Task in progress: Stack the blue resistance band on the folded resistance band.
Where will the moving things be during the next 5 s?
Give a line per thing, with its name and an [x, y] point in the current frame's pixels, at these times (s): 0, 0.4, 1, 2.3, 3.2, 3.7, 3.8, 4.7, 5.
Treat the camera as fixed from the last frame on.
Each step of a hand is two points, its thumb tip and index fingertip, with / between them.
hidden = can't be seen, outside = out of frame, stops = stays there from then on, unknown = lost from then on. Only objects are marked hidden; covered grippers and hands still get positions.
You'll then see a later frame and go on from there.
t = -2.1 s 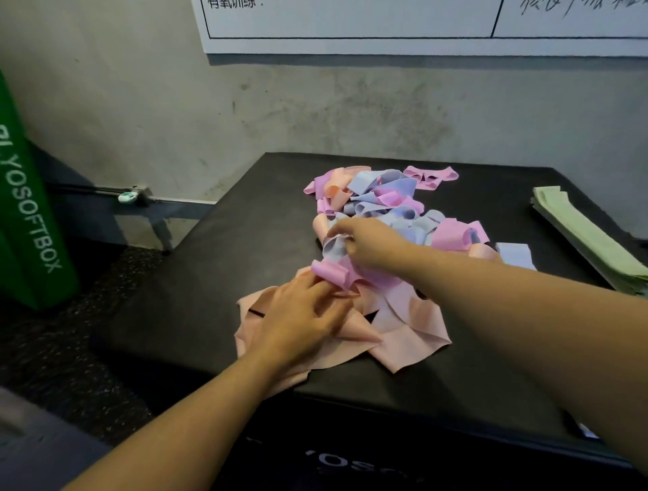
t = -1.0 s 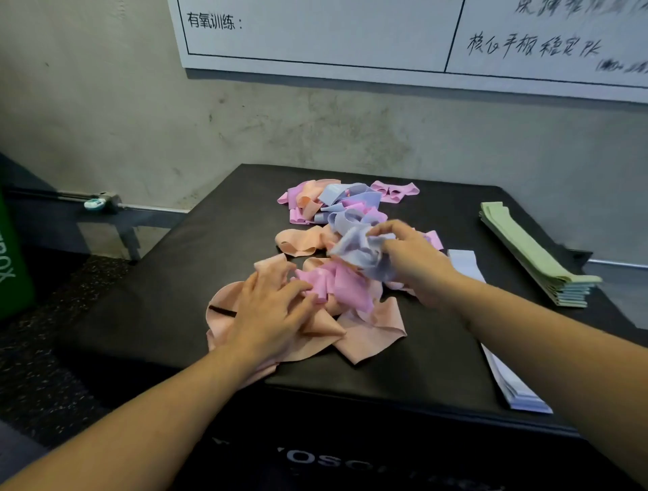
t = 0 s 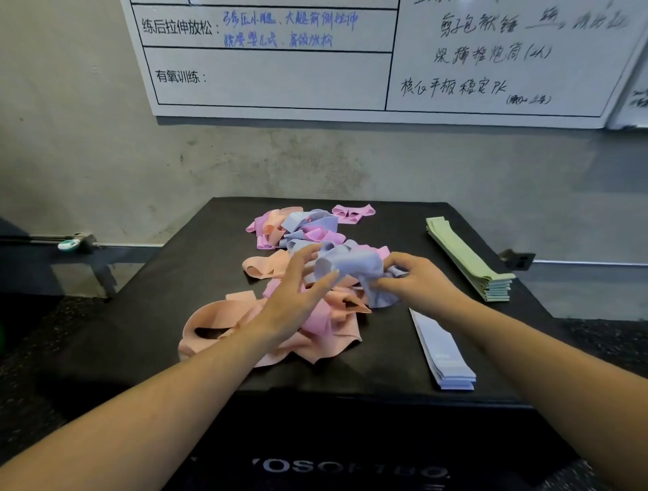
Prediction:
blue resistance band: [356, 268] [379, 296] [419, 326] [456, 365] [434, 362] [433, 350] [435, 357] [399, 352] [402, 357]
left hand: [338, 274]/[328, 247] [373, 282]/[361, 264] [394, 296]/[382, 275] [449, 303]/[460, 304] [393, 291]/[419, 292] [428, 307]/[419, 308] [448, 330]/[425, 319] [366, 320]/[330, 286] [382, 320]/[365, 301]
right hand: [371, 281]/[374, 280] [382, 307]/[385, 281] [436, 332]/[437, 293] [454, 270]/[446, 265] [433, 358]/[438, 335] [442, 351]/[436, 359] [438, 349]/[429, 353] [471, 374]/[484, 384] [467, 367]/[443, 367]

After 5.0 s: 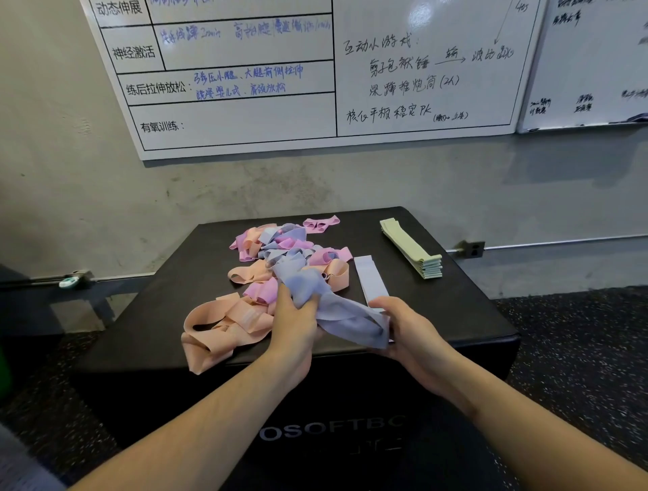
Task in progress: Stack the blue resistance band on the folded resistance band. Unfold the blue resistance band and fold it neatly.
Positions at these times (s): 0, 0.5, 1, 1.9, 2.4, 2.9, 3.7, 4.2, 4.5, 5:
blue resistance band: [334, 309] [340, 308] [342, 306] [349, 294] [364, 280] [375, 279] [377, 298] [379, 296] [370, 281] [370, 281]
left hand: [321, 288]/[310, 278] [323, 289]/[319, 275] [328, 291]/[315, 281] [313, 269]/[308, 265] unknown
right hand: [368, 305]/[360, 311] [381, 307]/[370, 319] [379, 308]/[365, 311] [404, 344]/[389, 314] [407, 321]/[396, 315] [400, 319]/[394, 317] [392, 333]/[387, 329] [390, 332]/[386, 325] [393, 310]/[389, 304] [357, 303]/[351, 299]

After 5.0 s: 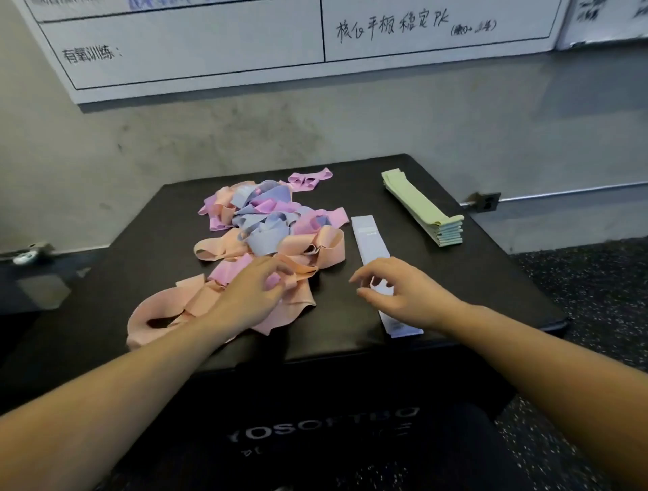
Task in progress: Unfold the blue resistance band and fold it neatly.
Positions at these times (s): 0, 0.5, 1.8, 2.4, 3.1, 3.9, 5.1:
blue resistance band: [267, 233] [267, 233] [257, 238] [298, 241] [338, 236] [331, 244] [316, 235]
blue resistance band: hidden hidden [259, 222] [278, 254] [299, 258] [258, 276] [226, 270]
left hand: [280, 285]/[296, 277] [260, 275]/[262, 258] [268, 288]/[248, 250] [273, 283]/[255, 239] [275, 265]/[292, 242] [223, 256]/[230, 237] [199, 229]/[202, 218]
right hand: [358, 291]/[349, 284] [317, 265]/[305, 263] [266, 241]/[275, 251] [309, 242]/[302, 238] [360, 225]/[354, 224] [373, 233]/[369, 225] [319, 238]/[338, 249]

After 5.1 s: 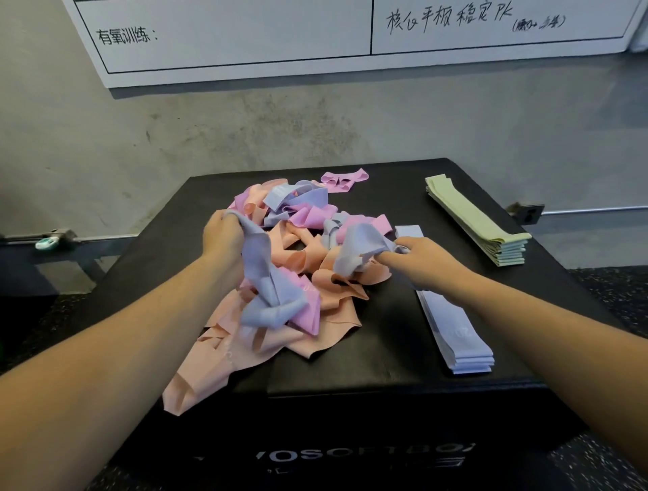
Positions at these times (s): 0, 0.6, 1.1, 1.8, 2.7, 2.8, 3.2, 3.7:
blue resistance band: [363, 246] [363, 253] [363, 273] [386, 303] [403, 353] [411, 367] [414, 347] [536, 471]
blue resistance band: [265, 280] [248, 269] stops
left hand: [236, 232]/[242, 221] [370, 241]/[353, 209] [339, 264]/[333, 240] [368, 267]/[359, 243] [338, 268]/[345, 264] [332, 291]/[340, 267] [350, 309]/[343, 293] [448, 231]/[485, 259]
right hand: [373, 251]/[392, 266] [360, 266]/[385, 274] [400, 301]/[396, 262] [453, 336]/[437, 290] [446, 362]/[465, 335] [451, 349]/[486, 273] [484, 308]/[499, 304] [496, 260]/[504, 261]

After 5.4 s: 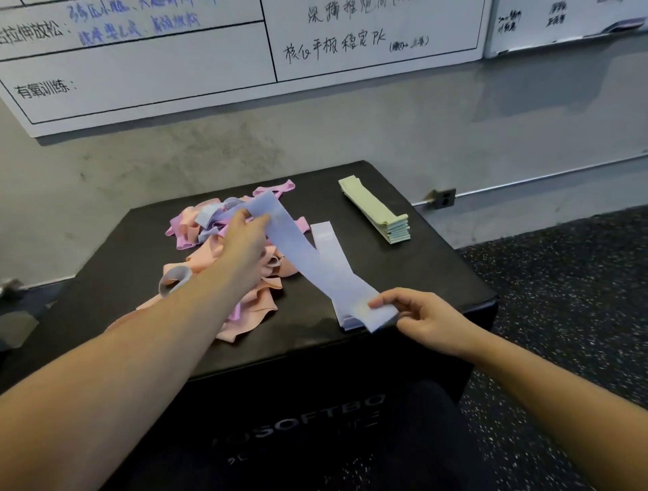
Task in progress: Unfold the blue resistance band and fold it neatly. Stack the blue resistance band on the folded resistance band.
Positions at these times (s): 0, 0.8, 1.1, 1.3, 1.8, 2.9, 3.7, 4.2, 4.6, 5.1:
blue resistance band: [316, 265] [342, 245] [345, 248] [346, 250] [347, 249] [326, 324] stops
blue resistance band: [175, 279] [175, 279] [175, 279] [175, 279] [175, 279] [199, 295] [198, 287] [210, 262] [250, 272] [283, 310]
left hand: [266, 216]/[264, 212] [303, 218]/[301, 206] [313, 221]/[312, 206] [313, 223]/[315, 210] [318, 228]/[318, 215] [199, 313]/[189, 303] [164, 311]/[172, 305] [169, 283]/[163, 268] [239, 283]/[229, 254] [259, 277]/[255, 258]
right hand: [397, 321]/[371, 310] [356, 300]/[352, 295] [355, 315]/[354, 313] [354, 315]/[350, 312] [356, 314]/[352, 305] [267, 291]/[252, 275] [216, 287]/[205, 287] [224, 255]/[209, 248] [238, 266]/[224, 257] [258, 262]/[254, 258]

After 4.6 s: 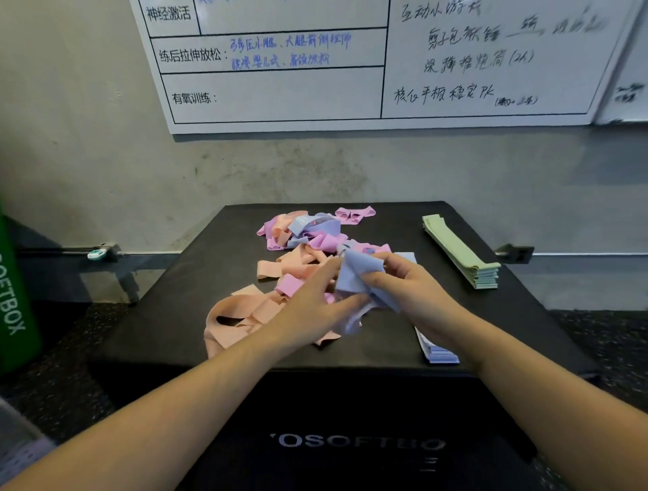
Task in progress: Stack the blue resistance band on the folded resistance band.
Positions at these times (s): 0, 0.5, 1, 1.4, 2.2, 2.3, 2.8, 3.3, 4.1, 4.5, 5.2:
blue resistance band: [360, 285] [410, 334] [413, 346] [435, 334] [422, 334] [429, 349] [447, 380] [438, 379] [393, 346] [390, 341] [386, 332]
left hand: [367, 294]/[364, 266] [401, 292]/[405, 275] [394, 261]/[403, 258] [418, 277]/[411, 252] [443, 290]/[426, 265] [449, 296]/[440, 285] [415, 282]/[427, 281] [411, 314]/[421, 308] [357, 274]/[369, 273] [341, 270]/[347, 268] [331, 281]/[327, 279]
right hand: [365, 278]/[354, 268] [406, 280]/[395, 275] [413, 300]/[407, 259] [429, 266]/[420, 265] [448, 250]/[437, 252] [450, 247]/[441, 249] [420, 302]/[423, 276] [412, 333]/[411, 322] [422, 354]/[401, 331] [393, 395]/[403, 371] [419, 361]/[429, 330]

